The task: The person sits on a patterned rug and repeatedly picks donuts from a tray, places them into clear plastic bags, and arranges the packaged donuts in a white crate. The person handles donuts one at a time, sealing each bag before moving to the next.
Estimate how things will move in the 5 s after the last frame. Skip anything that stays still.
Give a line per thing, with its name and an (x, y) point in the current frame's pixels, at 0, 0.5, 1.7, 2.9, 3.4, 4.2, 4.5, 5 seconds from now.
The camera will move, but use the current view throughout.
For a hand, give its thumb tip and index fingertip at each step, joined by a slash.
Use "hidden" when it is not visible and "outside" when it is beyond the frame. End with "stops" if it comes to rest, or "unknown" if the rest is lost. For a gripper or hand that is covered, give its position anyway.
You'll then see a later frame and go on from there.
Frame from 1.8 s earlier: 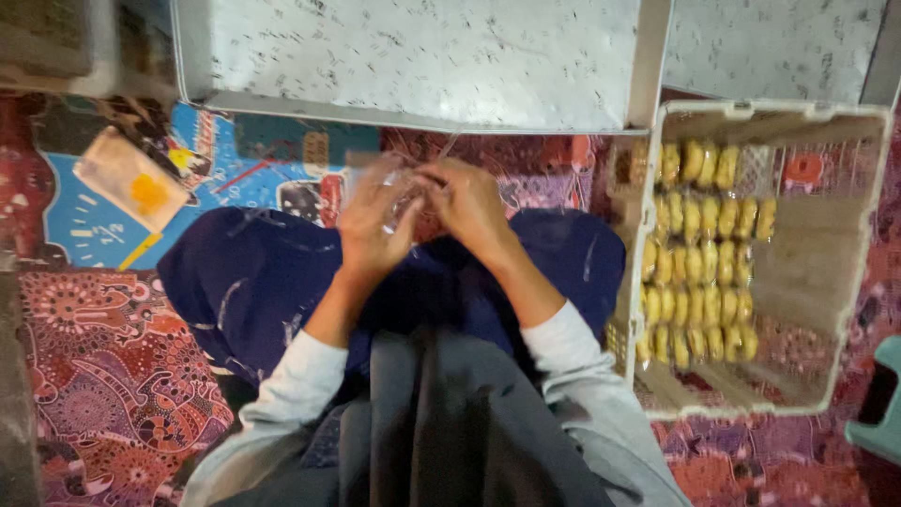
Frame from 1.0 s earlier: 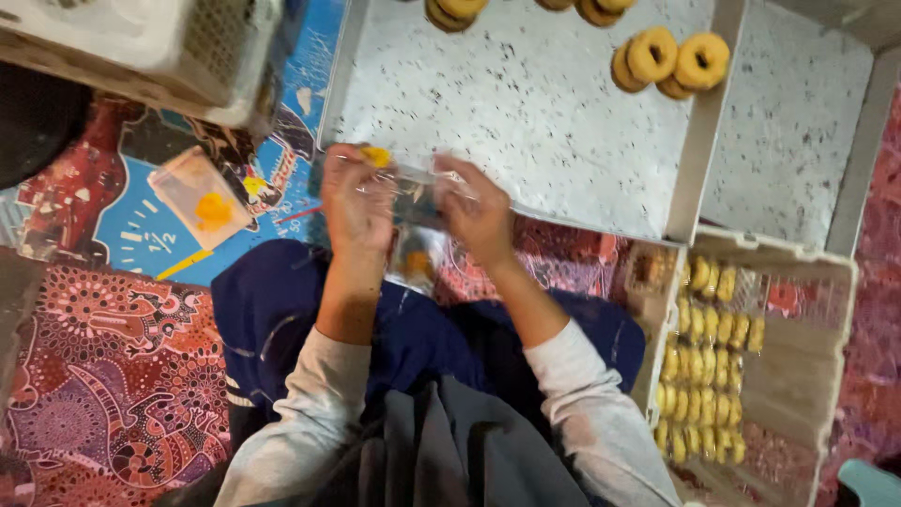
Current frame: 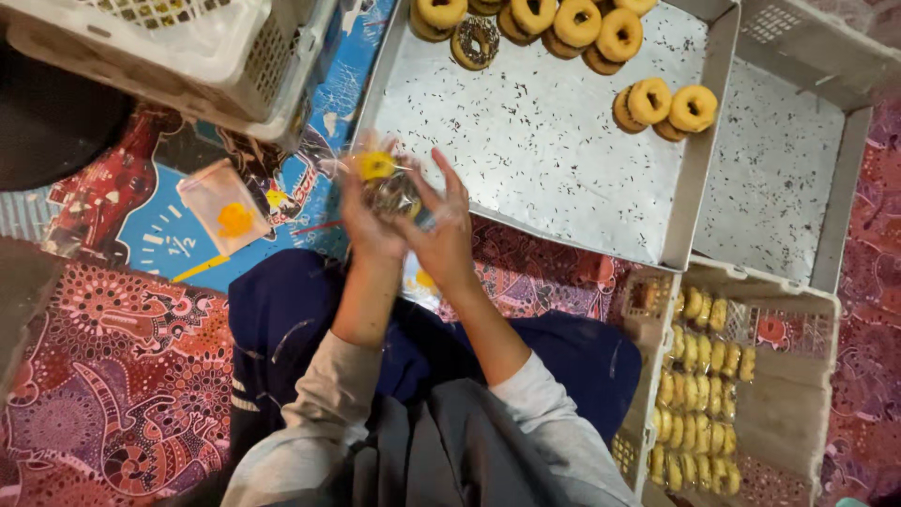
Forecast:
clear plastic bag with yellow logo: (377, 183) (333, 298) (308, 320) (336, 318) (326, 320) (475, 312) stops
chocolate sprinkle donut: (394, 197) (350, 304) (302, 329) (337, 328) (326, 324) (475, 313) stops
clear plastic bag with yellow logo: hidden hidden hidden (426, 294) (426, 294) (438, 271) (423, 261) (382, 217)
left hand: (342, 166)/(371, 138) (341, 302)/(348, 294) (298, 323)/(286, 304) (311, 315)/(296, 309) (292, 333)/(294, 338) (436, 277)/(435, 261) (398, 245)/(392, 225) (376, 202)/(364, 192)
right hand: (390, 213)/(411, 160) (378, 304)/(370, 283) (347, 328)/(340, 307) (352, 290)/(352, 305) (352, 317)/(361, 321) (449, 258)/(462, 244) (436, 270)/(439, 248) (423, 226)/(419, 220)

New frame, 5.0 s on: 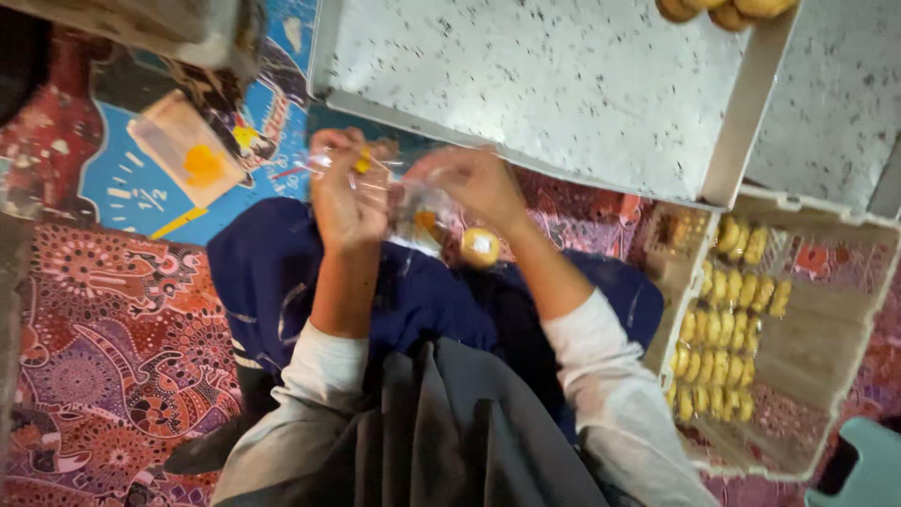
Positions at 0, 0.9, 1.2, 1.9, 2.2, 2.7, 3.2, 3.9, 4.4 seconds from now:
clear plastic bag with yellow logo: (363, 166) (321, 139) (345, 192) (305, 331) (307, 309) (327, 287) (350, 275) (454, 265) (513, 259)
chocolate sprinkle donut: hidden (353, 149) (351, 185) (317, 330) (318, 316) (333, 292) (351, 274) (453, 264) (513, 259)
clear plastic bag with yellow logo: hidden hidden hidden (435, 236) (435, 236) (435, 236) (435, 236) (443, 218) (442, 226)
left hand: (357, 142)/(341, 129) (266, 124)/(301, 87) (411, 263)/(350, 209) (293, 295)/(305, 284) (281, 302)/(286, 288) (290, 280)/(305, 269) (332, 300)/(331, 304) (448, 226)/(450, 218) (431, 217)/(428, 208)
right hand: (419, 170)/(414, 162) (363, 189)/(382, 127) (367, 205)/(372, 150) (305, 316)/(285, 300) (356, 234)/(357, 220) (350, 257)/(331, 255) (384, 273)/(389, 269) (467, 208)/(482, 189) (451, 223)/(441, 207)

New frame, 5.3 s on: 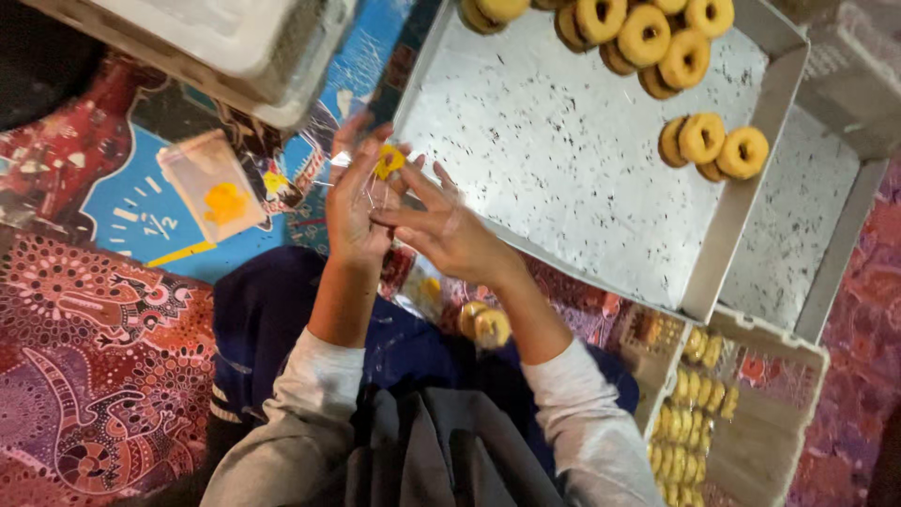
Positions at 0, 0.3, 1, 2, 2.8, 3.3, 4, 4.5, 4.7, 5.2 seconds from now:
clear plastic bag with yellow logo: (472, 320) (472, 320) (472, 320) (472, 320) (472, 320) (472, 320) (464, 324) (483, 322) (529, 345) (800, 371)
chocolate sprinkle donut: (472, 320) (472, 320) (472, 320) (472, 320) (472, 320) (472, 320) (464, 324) (483, 322) (530, 343) (799, 371)
clear plastic bag with yellow logo: (490, 328) (490, 328) (490, 328) (490, 328) (490, 328) (490, 328) (474, 331) (495, 325) (545, 351) (791, 364)
chocolate sprinkle donut: (490, 328) (490, 328) (490, 328) (490, 328) (490, 328) (490, 328) (474, 331) (495, 325) (546, 350) (791, 364)
clear plastic bag with yellow logo: (377, 172) (348, 160) (345, 217) (302, 410) (327, 390) (327, 362) (482, 338) (501, 328) (554, 357) (780, 356)
chocolate sprinkle donut: (500, 6) outside (366, 267) (296, 460) (320, 425) (328, 390) (484, 343) (512, 332) (573, 364) (789, 358)
left hand: (360, 157)/(351, 131) (294, 131)/(321, 134) (271, 193)/(313, 146) (288, 389)/(301, 378) (293, 410)/(284, 385) (291, 380)/(299, 384) (467, 328)/(466, 328) (464, 321)/(468, 308) (523, 335)/(522, 329) (410, 304)/(395, 298)
right hand: (407, 228)/(390, 215) outside (380, 279)/(406, 227) (341, 382)/(335, 369) (342, 406)/(333, 357) (363, 352)/(351, 351) (496, 326)/(501, 322) (507, 329)/(494, 316) (556, 363)/(537, 339) (764, 353)/(812, 368)

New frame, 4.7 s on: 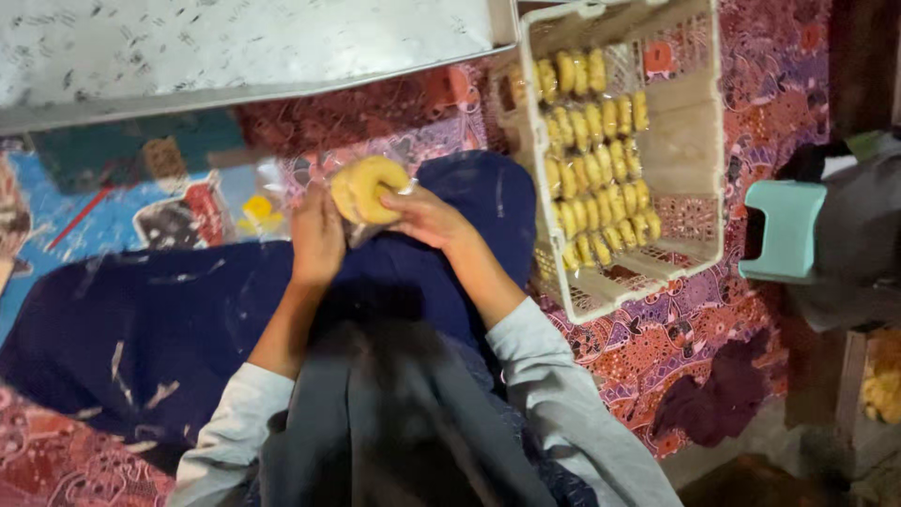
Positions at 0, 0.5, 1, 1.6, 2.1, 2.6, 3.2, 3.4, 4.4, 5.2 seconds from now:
clear plastic bag with yellow logo: (351, 197) (705, 14) hidden hidden hidden hidden hidden hidden hidden hidden
chocolate sprinkle donut: (351, 194) (704, 14) hidden hidden hidden hidden hidden hidden hidden hidden
clear plastic bag with yellow logo: (363, 193) (691, 13) hidden hidden hidden hidden hidden hidden hidden hidden
chocolate sprinkle donut: (363, 192) (691, 13) hidden hidden hidden hidden hidden hidden hidden hidden
clear plastic bag with yellow logo: (380, 192) (670, 16) (626, 30) hidden hidden hidden hidden hidden hidden hidden
chocolate sprinkle donut: (379, 189) (670, 16) (626, 30) hidden hidden hidden hidden hidden hidden hidden
clear plastic bag with yellow logo: (256, 201) (256, 201) (256, 201) (256, 201) (241, 201) (235, 164) (264, 89) (274, 74) (130, 97) (155, 336)
chocolate sprinkle donut: outside outside outside outside outside outside outside outside (206, 92) (170, 344)
left hand: (332, 192)/(335, 185) (209, 239)/(188, 243) (159, 257)/(161, 258) (204, 204)/(199, 199) (214, 181)/(206, 159) (230, 175)/(236, 161) (256, 130)/(221, 107) (246, 116)/(157, 68) outside (112, 359)/(123, 345)
right hand: (386, 197)/(364, 184) (655, 24)/(716, 2) (614, 32)/(634, 11) (564, 58)/(578, 45) (554, 46)/(571, 38) (360, 121)/(364, 65) (274, 136)/(233, 76) (262, 122)/(229, 71) (200, 133)/(186, 62) (135, 332)/(127, 322)

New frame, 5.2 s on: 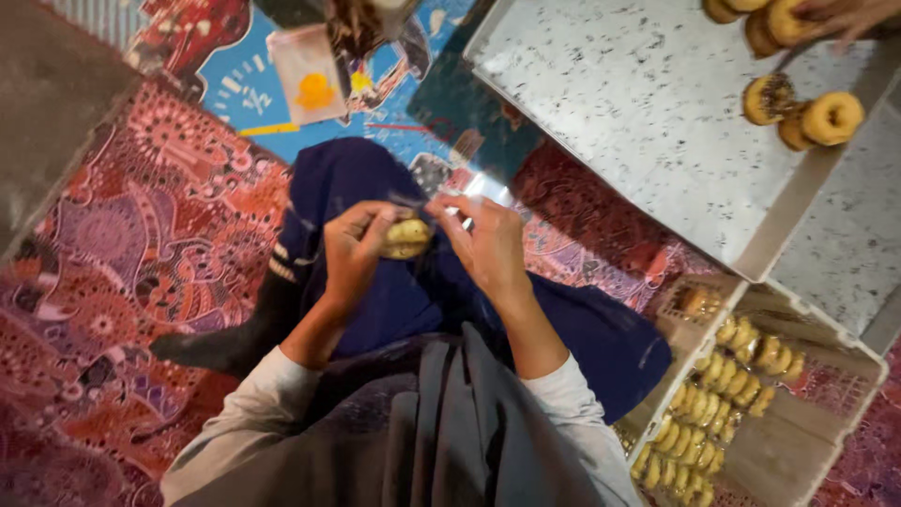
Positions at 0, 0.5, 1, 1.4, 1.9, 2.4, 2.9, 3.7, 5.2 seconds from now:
clear plastic bag with yellow logo: (405, 225) (399, 235) (437, 206) (389, 221) (360, 225) (381, 249) (422, 222) (520, 255) (520, 255)
chocolate sprinkle donut: (405, 237) (394, 246) (437, 197) (392, 231) (379, 240) (382, 262) (424, 222) (519, 256) (519, 256)
clear plastic bag with yellow logo: (483, 192) (483, 192) (483, 192) (483, 192) (483, 192) (483, 192) (483, 192) (513, 195) (466, 109)
chocolate sprinkle donut: (767, 99) (767, 99) (767, 99) (767, 99) (767, 99) (767, 99) (767, 99) (767, 99) (586, 124)
left hand: (394, 215)/(404, 214) (388, 225)/(392, 214) (428, 225)/(433, 203) (378, 202)/(377, 209) (351, 228)/(364, 220) (355, 227)/(369, 229) (423, 221)/(420, 226) (531, 206)/(533, 177) (426, 79)/(461, 78)
right hand: (437, 217)/(433, 208) (405, 214)/(396, 190) (446, 220)/(441, 199) (446, 240)/(449, 210) (392, 255)/(407, 219) (410, 231)/(401, 227) (458, 231)/(461, 229) (522, 210)/(526, 200) (598, 139)/(609, 122)

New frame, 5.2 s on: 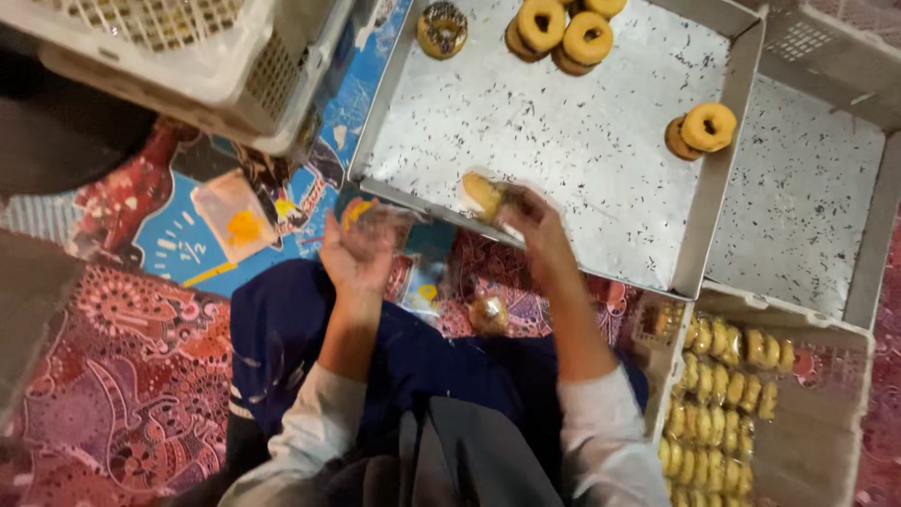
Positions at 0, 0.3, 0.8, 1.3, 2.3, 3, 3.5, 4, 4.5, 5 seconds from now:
clear plastic bag with yellow logo: (374, 223) (380, 240) (326, 312) (306, 358) (321, 348) (310, 337) (429, 307) (460, 312) (492, 317) (492, 317)
chocolate sprinkle donut: (489, 197) (401, 252) (333, 312) (305, 375) (319, 367) (309, 344) (429, 307) (460, 313) (491, 319) (491, 319)
clear plastic bag with yellow logo: (425, 286) (425, 286) (425, 286) (425, 286) (425, 286) (425, 286) (429, 284) (432, 282) (433, 272) (399, 256)
left hand: (325, 214)/(356, 202) (322, 223)/(349, 197) (365, 347)/(354, 324) (293, 348)/(296, 338) (297, 348)/(304, 339) (274, 353)/(285, 354) (402, 306)/(396, 300) (428, 279)/(433, 270) (423, 273)/(426, 258) (389, 236)/(384, 232)
right hand: (500, 212)/(508, 188) (407, 286)/(426, 241) (371, 328)/(361, 297) (310, 370)/(295, 359) (383, 299)/(382, 293) (343, 324)/(342, 325) (441, 297)/(442, 282) (456, 273)/(473, 258) (433, 282)/(435, 260) (593, 169)/(617, 165)

